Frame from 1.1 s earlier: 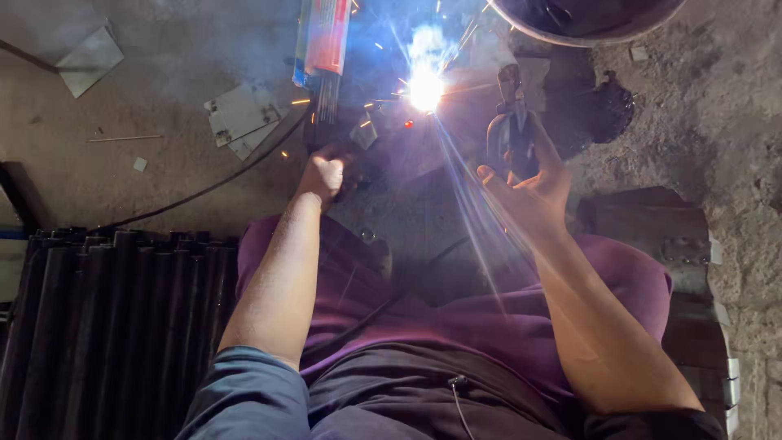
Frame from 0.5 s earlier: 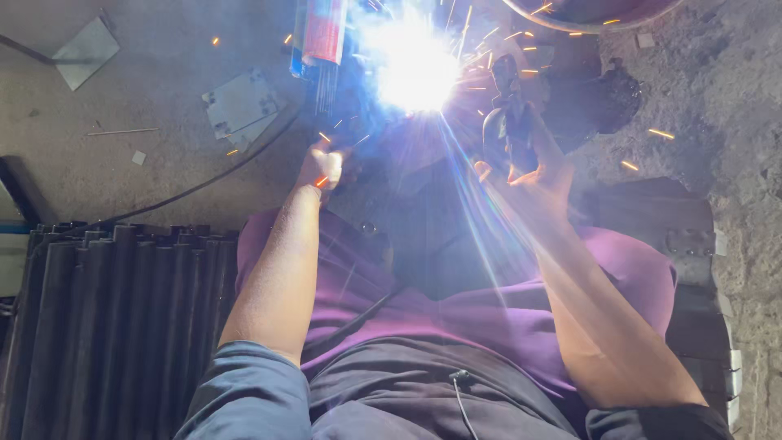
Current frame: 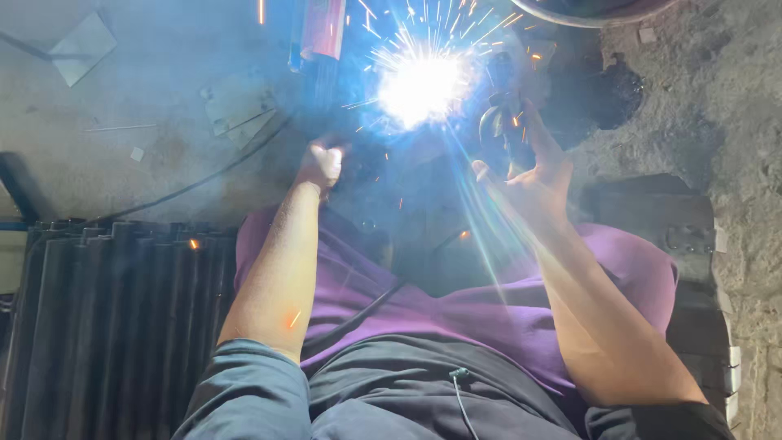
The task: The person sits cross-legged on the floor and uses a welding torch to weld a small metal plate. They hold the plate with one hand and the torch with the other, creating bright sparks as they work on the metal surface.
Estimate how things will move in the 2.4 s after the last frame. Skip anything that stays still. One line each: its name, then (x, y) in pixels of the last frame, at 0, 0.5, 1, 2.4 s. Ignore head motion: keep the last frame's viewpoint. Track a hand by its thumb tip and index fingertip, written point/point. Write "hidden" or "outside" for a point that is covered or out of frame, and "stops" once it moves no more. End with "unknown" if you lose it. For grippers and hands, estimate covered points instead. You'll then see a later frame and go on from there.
welding torch (electrode holder) with black cable: (506, 117) (506, 119) (504, 115) (732, 320)
left hand: (349, 144)/(357, 136) (349, 148)/(355, 136) (339, 151)/(345, 142) (409, 159)/(406, 169)
right hand: (476, 160)/(517, 97) (479, 167)/(498, 105) (476, 164)/(492, 111) (741, 317)/(692, 308)

